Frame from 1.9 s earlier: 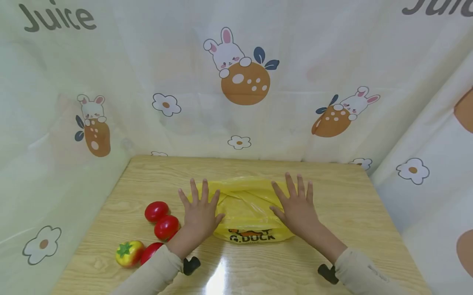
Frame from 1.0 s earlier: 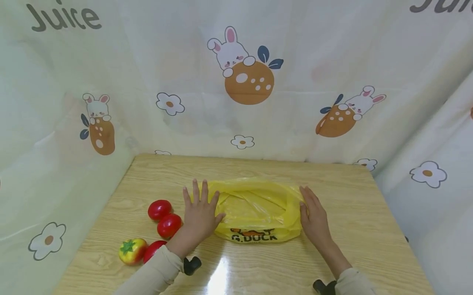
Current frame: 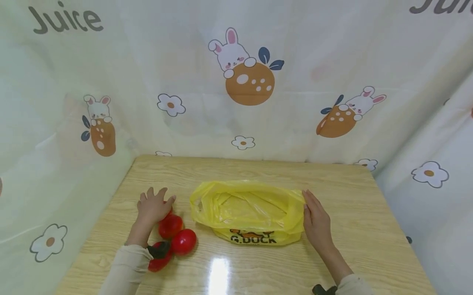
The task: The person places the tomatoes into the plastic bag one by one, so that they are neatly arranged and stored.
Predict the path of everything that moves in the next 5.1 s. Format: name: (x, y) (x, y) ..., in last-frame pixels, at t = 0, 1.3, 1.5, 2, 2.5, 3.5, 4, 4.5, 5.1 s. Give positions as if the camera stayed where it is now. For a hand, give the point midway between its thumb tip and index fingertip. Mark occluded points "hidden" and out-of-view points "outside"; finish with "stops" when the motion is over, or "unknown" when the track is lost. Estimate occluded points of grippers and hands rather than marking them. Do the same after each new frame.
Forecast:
red tomato: hidden (159, 203) (158, 195) (164, 180) (196, 179) (238, 204) (226, 204) stops
left hand: (180, 192) (173, 199) (171, 189) (175, 173) (208, 174) (253, 206) (251, 203) (184, 212) (149, 240)

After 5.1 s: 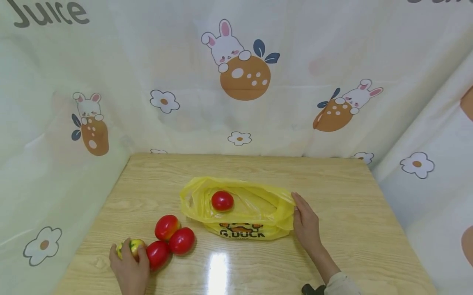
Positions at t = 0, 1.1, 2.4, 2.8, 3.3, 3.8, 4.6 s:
yellow-red tomato with green stem: (131, 251) (132, 215) (227, 194) (243, 201) (250, 211) stops
left hand: (146, 239) (141, 204) (242, 190) (258, 201) (264, 211) (269, 211) (198, 209)

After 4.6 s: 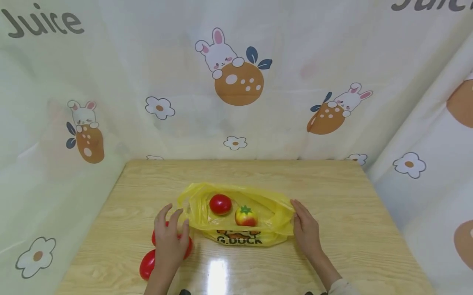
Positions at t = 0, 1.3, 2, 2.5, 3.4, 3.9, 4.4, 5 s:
red tomato: (150, 265) (154, 264) (119, 205) (142, 193) (185, 194) (198, 196) (209, 201) (217, 210)
left hand: (195, 214) (166, 254) (133, 199) (157, 189) (199, 190) (212, 192) (223, 198) (233, 207)

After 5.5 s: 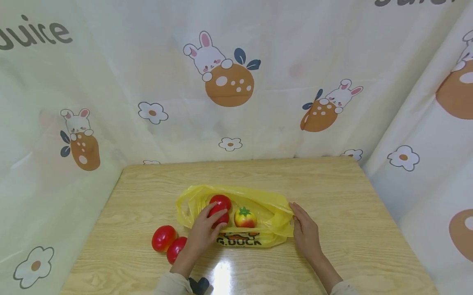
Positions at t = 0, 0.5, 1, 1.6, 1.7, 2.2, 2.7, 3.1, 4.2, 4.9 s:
red tomato with yellow patch: (164, 238) (164, 238) (164, 238) (164, 238) (164, 238) (164, 238) (164, 238) (167, 238) (151, 239) (162, 200)
left hand: (235, 215) (239, 221) (236, 218) (186, 212) (171, 214) (156, 221) (169, 221) (173, 224) (158, 231) (169, 193)

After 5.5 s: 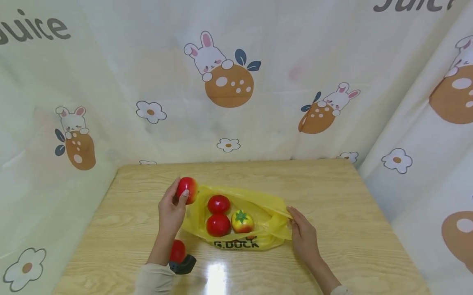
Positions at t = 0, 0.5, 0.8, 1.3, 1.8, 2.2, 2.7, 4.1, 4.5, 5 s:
red tomato with yellow patch: (186, 190) (204, 194) (208, 197) (212, 202) (219, 206) (221, 206) (230, 206) stops
left hand: (194, 184) (212, 188) (216, 190) (220, 195) (230, 201) (233, 201) (224, 201) (187, 236) (195, 249) (186, 244)
right hand: (298, 212) (297, 212) (298, 212) (297, 213) (296, 213) (296, 213) (296, 213) (296, 200) stops

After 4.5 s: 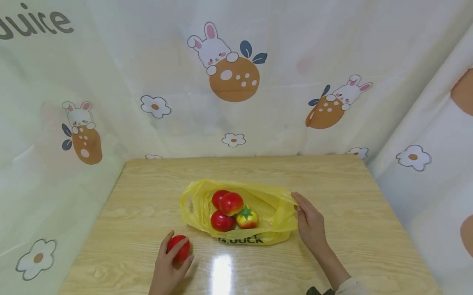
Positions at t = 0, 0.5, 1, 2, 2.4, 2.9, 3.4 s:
red tomato: (178, 248) (174, 247) (163, 229) (209, 200) (222, 203) (224, 205) (220, 205)
left hand: (200, 245) (190, 240) (173, 223) (216, 196) (229, 201) stops

